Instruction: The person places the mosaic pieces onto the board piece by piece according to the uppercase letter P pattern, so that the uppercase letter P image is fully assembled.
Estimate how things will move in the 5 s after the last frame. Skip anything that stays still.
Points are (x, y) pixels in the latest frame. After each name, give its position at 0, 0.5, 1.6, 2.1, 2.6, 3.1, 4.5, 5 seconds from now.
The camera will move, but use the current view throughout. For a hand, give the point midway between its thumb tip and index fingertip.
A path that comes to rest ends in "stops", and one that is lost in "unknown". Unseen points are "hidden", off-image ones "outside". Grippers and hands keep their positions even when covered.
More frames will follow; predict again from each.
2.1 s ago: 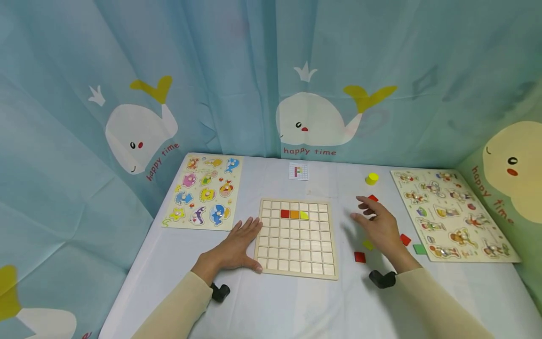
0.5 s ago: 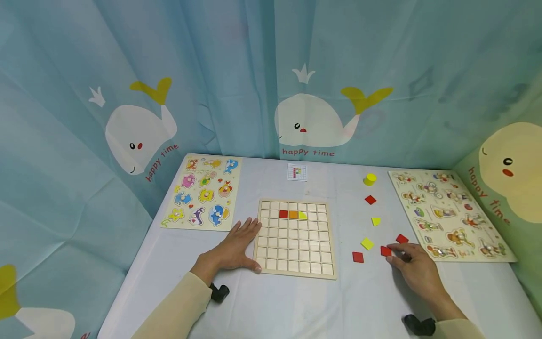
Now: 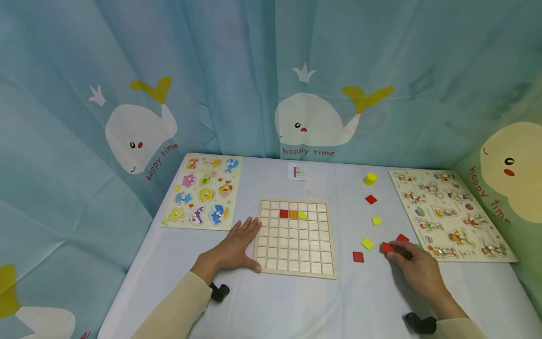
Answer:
red square mosaic tile: (386, 248) (387, 245) (375, 232) (348, 216) (315, 208) (295, 213) (285, 222) (285, 222)
right hand: (401, 250) (403, 247) (390, 233) (361, 217) (329, 209) (307, 213) (295, 223) (296, 224)

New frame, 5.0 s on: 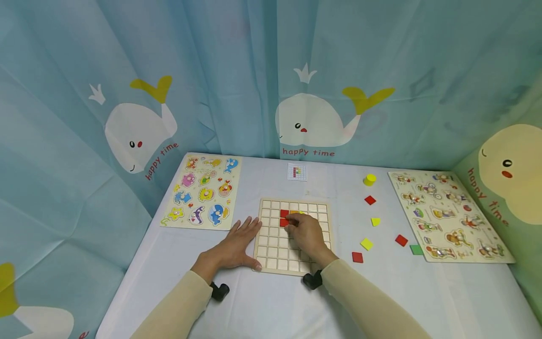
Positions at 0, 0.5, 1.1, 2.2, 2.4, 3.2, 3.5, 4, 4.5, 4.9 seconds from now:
red square mosaic tile: (357, 257) (357, 257) (357, 257) (357, 256) (358, 256) (356, 240) (356, 237) (355, 239) (358, 233) (351, 228)
right hand: (295, 224) (297, 222) (312, 216) (363, 257) (365, 257) (368, 243) (370, 240) (369, 242) (371, 235) (365, 229)

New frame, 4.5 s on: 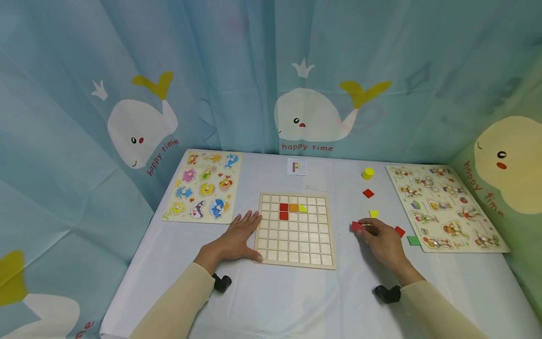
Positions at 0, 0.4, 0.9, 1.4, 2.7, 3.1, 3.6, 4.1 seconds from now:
red square mosaic tile: (357, 226) (349, 220) (329, 214) (302, 217) (286, 223) stops
right hand: (369, 228) (363, 222) (342, 215) (314, 218) (297, 224) stops

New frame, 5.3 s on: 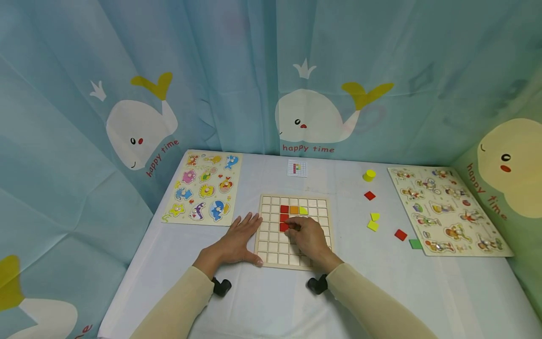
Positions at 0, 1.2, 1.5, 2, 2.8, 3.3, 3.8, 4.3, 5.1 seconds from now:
red square mosaic tile: (401, 234) (401, 234) (401, 234) (401, 234) (401, 234) (401, 234) (401, 235) (387, 228) (387, 219)
right hand: (296, 228) (295, 228) (297, 226) (309, 218) (385, 215) (415, 230) (415, 236) (400, 231) (399, 221)

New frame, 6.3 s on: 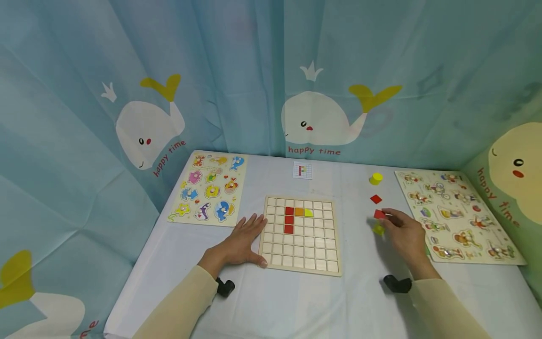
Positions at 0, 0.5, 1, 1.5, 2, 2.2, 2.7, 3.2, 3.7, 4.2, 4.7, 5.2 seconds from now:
red square mosaic tile: (379, 215) (370, 213) (356, 212) (335, 214) (323, 219) (321, 221) (309, 225) (298, 227) stops
wooden grid mosaic board: (300, 234) (300, 234) (300, 234) (300, 234) (301, 233) (302, 232) (303, 227) stops
right hand: (393, 215) (384, 214) (368, 213) (349, 215) (336, 220) (334, 222) (321, 225) (309, 228) stops

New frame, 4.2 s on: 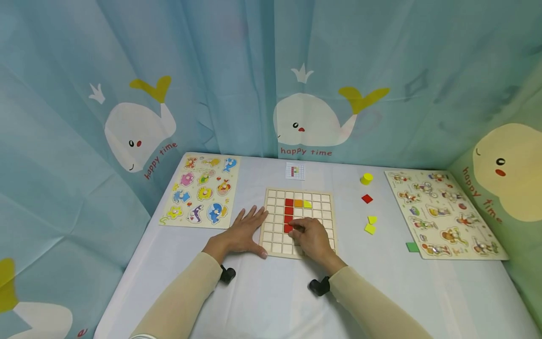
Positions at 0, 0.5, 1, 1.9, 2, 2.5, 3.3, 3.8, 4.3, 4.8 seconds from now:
right hand: (300, 229) (300, 228) (300, 229) (308, 221) (313, 217) (357, 196) (378, 198) (373, 204) stops

